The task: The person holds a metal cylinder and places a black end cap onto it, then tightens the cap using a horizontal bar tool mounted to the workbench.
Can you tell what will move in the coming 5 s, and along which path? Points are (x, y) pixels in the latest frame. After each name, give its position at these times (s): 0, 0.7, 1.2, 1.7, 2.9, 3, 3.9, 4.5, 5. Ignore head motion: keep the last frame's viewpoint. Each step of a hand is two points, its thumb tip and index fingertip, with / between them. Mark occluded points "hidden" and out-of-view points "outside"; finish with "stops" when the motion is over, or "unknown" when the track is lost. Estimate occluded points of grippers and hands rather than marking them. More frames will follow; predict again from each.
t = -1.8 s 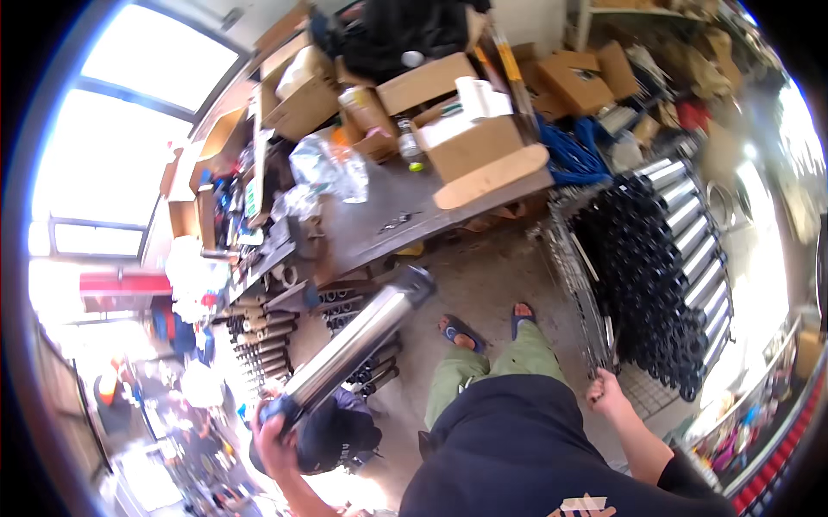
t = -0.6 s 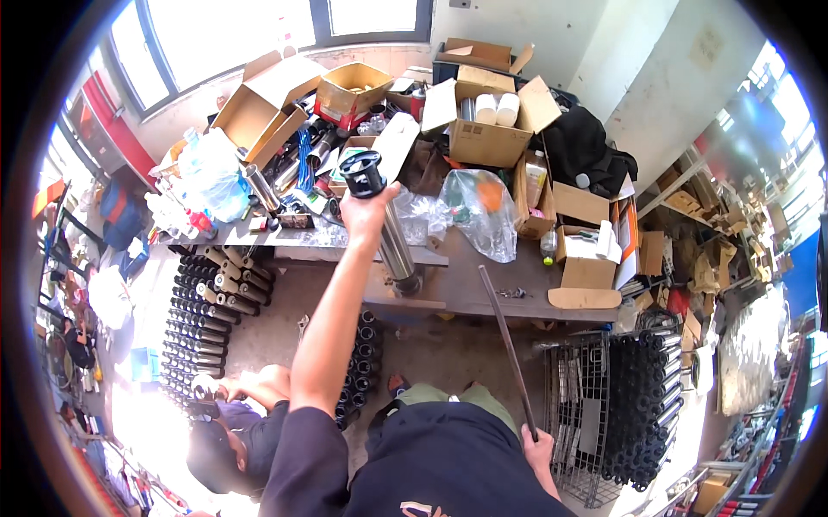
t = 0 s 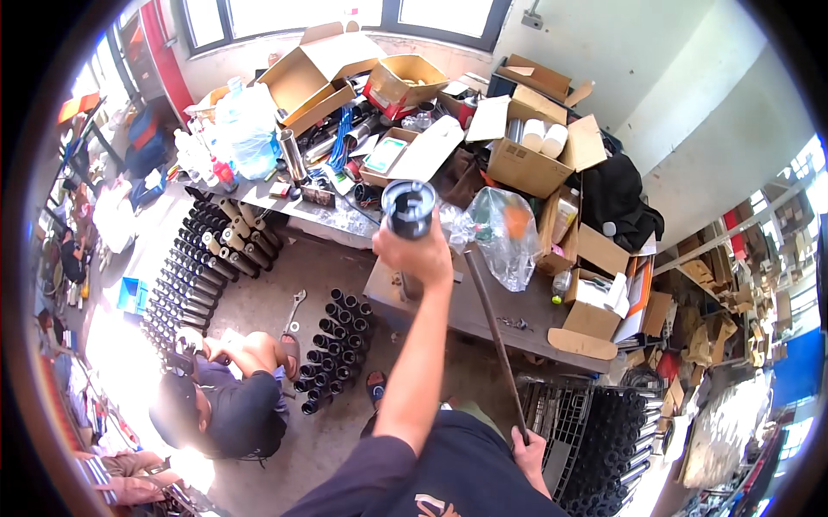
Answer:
steel cylinder with black end caps: (410, 235) (428, 248) (421, 247) (411, 252) stops
long dark metal bar: (499, 343) (525, 301) (545, 254) (483, 247) (455, 200) (442, 196) (374, 260) (319, 213) (405, 178)
left hand: (438, 206)/(395, 217) (457, 252)/(415, 216) (442, 257)/(445, 208) (344, 288)/(337, 268) (343, 211)/(326, 214) (319, 210)/(307, 203) (415, 134)/(416, 138) (288, 302)/(289, 325) (327, 236)/(306, 240)
right hand: (515, 429)/(519, 442) (551, 391)/(556, 405) (618, 302)/(624, 299) (530, 367)/(537, 381) (534, 202)/(542, 199) (537, 204)/(539, 197) (336, 381)/(337, 397) (389, 251)/(403, 243) (480, 142)/(485, 133)

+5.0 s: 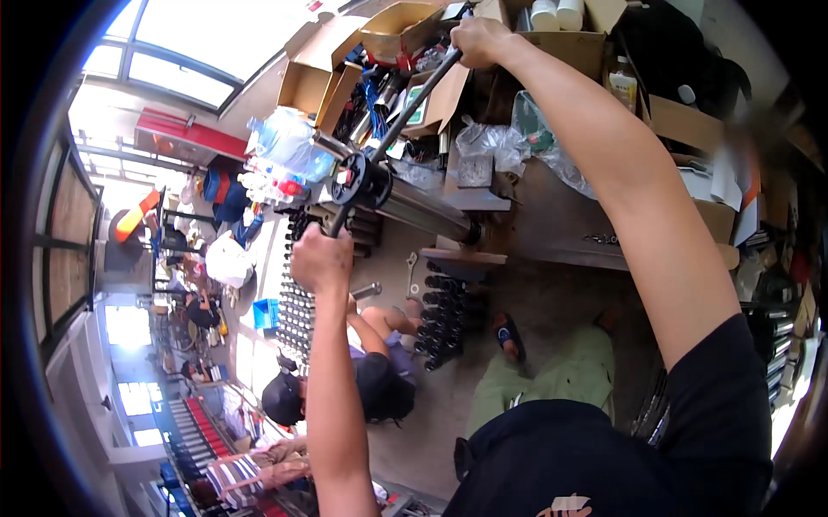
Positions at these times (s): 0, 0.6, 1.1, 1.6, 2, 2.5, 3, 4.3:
long dark metal bar: (388, 137) (428, 115) (445, 140) (392, 160) (373, 169) (347, 228) (296, 210) (444, 209)
left hand: (337, 226)/(323, 237) (342, 175)/(335, 182) (365, 190)/(359, 194) (314, 254)/(325, 270) (363, 141)/(354, 112) (455, 58)/(431, 57) (373, 48)/(339, 44) (302, 177)/(305, 197)
right hand: (459, 57)/(460, 44) (556, 49)/(569, 37) (567, 106)/(574, 65) (319, 279)/(321, 269) (324, 270)/(323, 299) (300, 297)/(298, 320) (301, 348)/(299, 344) (589, 222)/(597, 223)

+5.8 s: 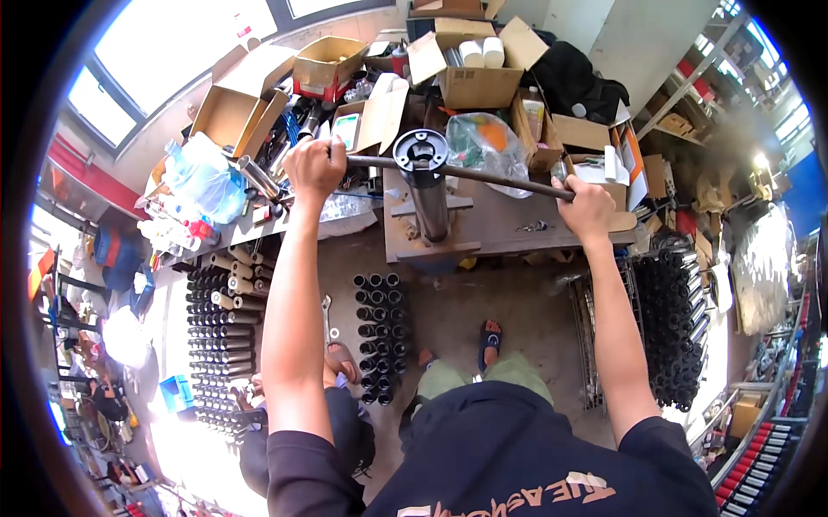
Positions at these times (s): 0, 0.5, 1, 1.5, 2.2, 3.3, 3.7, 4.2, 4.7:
steel cylinder with black end caps: (427, 194) (427, 194) (394, 191) (392, 198) (452, 243) (445, 241) (446, 258) (436, 256) (420, 191)
long dark metal bar: (446, 171) (451, 182) (605, 165) (635, 213) (545, 223) (542, 231) (563, 241) (578, 208) (550, 162)
left hand: (338, 137)/(332, 152) (325, 143)/(322, 156) (420, 218)/(422, 185) (399, 226)/(384, 190) (418, 237)/(467, 238) (416, 231)/(465, 227) (416, 246)/(463, 244) (418, 239)/(446, 233) (405, 169)/(424, 178)
right hand: (556, 180)/(570, 194) (554, 186)/(562, 198) (605, 159)/(609, 163) (564, 312)/(567, 324) (526, 253)/(527, 262) (516, 266)/(518, 279) (552, 305)/(557, 324) (574, 307)/(583, 321) (600, 208)/(610, 213)

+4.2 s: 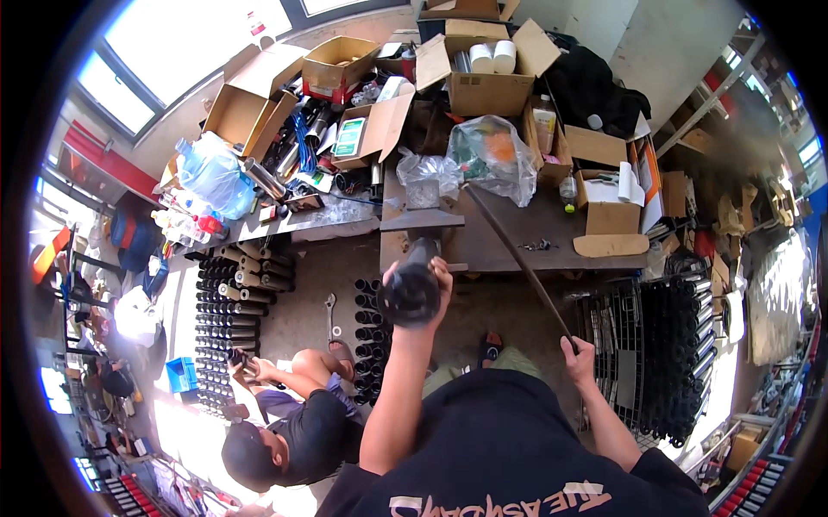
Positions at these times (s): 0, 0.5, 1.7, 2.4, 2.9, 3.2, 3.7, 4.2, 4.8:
steel cylinder with black end caps: (415, 278) (408, 208) (400, 206) (432, 219) (421, 242) (434, 249) (423, 291) (395, 221) (401, 223)
long dark metal bar: (527, 269) (503, 207) (500, 248) (531, 249) (531, 250) (531, 250) (543, 255) (524, 223) (494, 197)
left hand: (396, 261)/(425, 256) (391, 185)/(411, 196) (391, 188)/(413, 203) (435, 269)/(460, 228) (400, 300)/(461, 259) (419, 264)/(464, 253) (406, 293)/(443, 282) (381, 197)/(413, 211) (390, 198)/(409, 205)
right hand: (564, 338)/(572, 352) (601, 236)/(613, 242) (614, 263)/(615, 280) (530, 278)/(526, 285) (541, 332)/(544, 337) (533, 305)/(537, 298) (541, 308)/(542, 324) (581, 289)/(592, 297) (590, 219)/(601, 223)

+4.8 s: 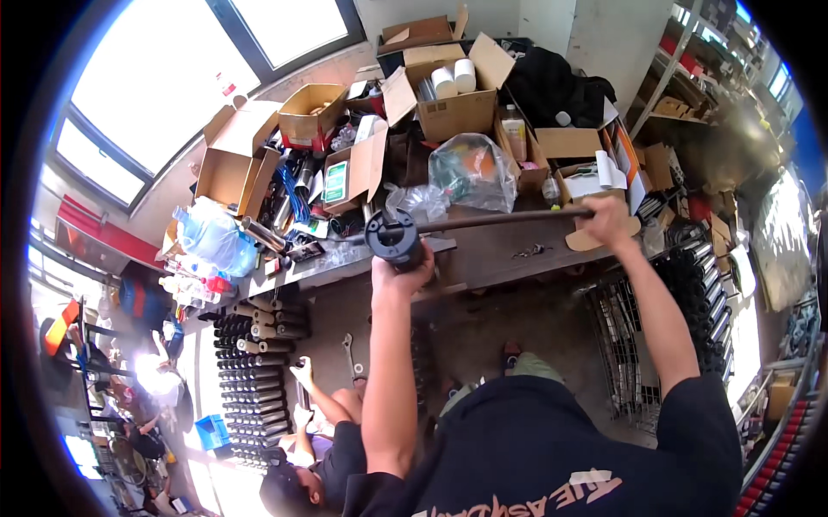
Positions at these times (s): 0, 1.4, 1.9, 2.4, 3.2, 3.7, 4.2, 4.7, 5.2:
steel cylinder with black end caps: (401, 256) (425, 281) (405, 290) (399, 295) (426, 305) (437, 309) (402, 250) (391, 240) (394, 241)
long dark metal bar: (472, 222) (523, 268) (523, 268) (523, 268) (527, 287) (548, 292) (499, 249) (470, 177) (475, 186)
left hand: (386, 235)/(404, 239) (397, 324)/(440, 271) (386, 295)/(424, 290) (387, 306)/(423, 292) (396, 292)/(438, 292) (410, 292)/(446, 293) (384, 241)/(402, 234) (374, 228)/(402, 233) (377, 230)/(399, 235)
right hand: (575, 218)/(588, 220) (555, 334)/(557, 342) (556, 344)/(559, 350) (542, 334)/(544, 338) (535, 298)/(538, 314) (566, 333)/(570, 349) (565, 292)/(576, 300) (544, 137)/(567, 148) (555, 155)/(565, 166)

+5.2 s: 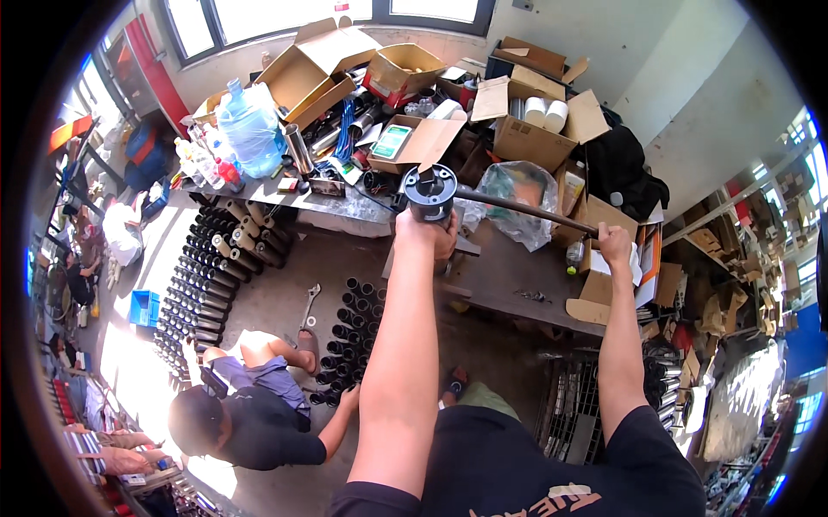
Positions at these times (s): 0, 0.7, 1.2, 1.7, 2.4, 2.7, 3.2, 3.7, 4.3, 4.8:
steel cylinder with black end caps: (432, 216) (458, 241) (433, 254) (416, 265) (406, 255) (421, 259) (585, 355) (587, 454) (573, 460) hidden
long dark metal bar: (524, 209) (540, 283) (533, 295) stops
left hand: (423, 197)/(439, 213) (437, 258)/(495, 245) (404, 241)/(459, 256) (390, 263)/(443, 258) (373, 252)/(428, 265) (439, 290)/(431, 267) (600, 393)/(596, 375) (556, 415)/(553, 406) (466, 384)/(458, 384) (387, 391)/(374, 391)
right hand: (602, 221)/(604, 236) (540, 331)/(532, 351) (524, 347)/(517, 355) (523, 386)/(520, 394) (499, 402)/(500, 408) (502, 382)/(500, 383) (555, 418)/(565, 401) (578, 477)/(582, 479) (581, 477)/(581, 481) (539, 367)/(542, 366)

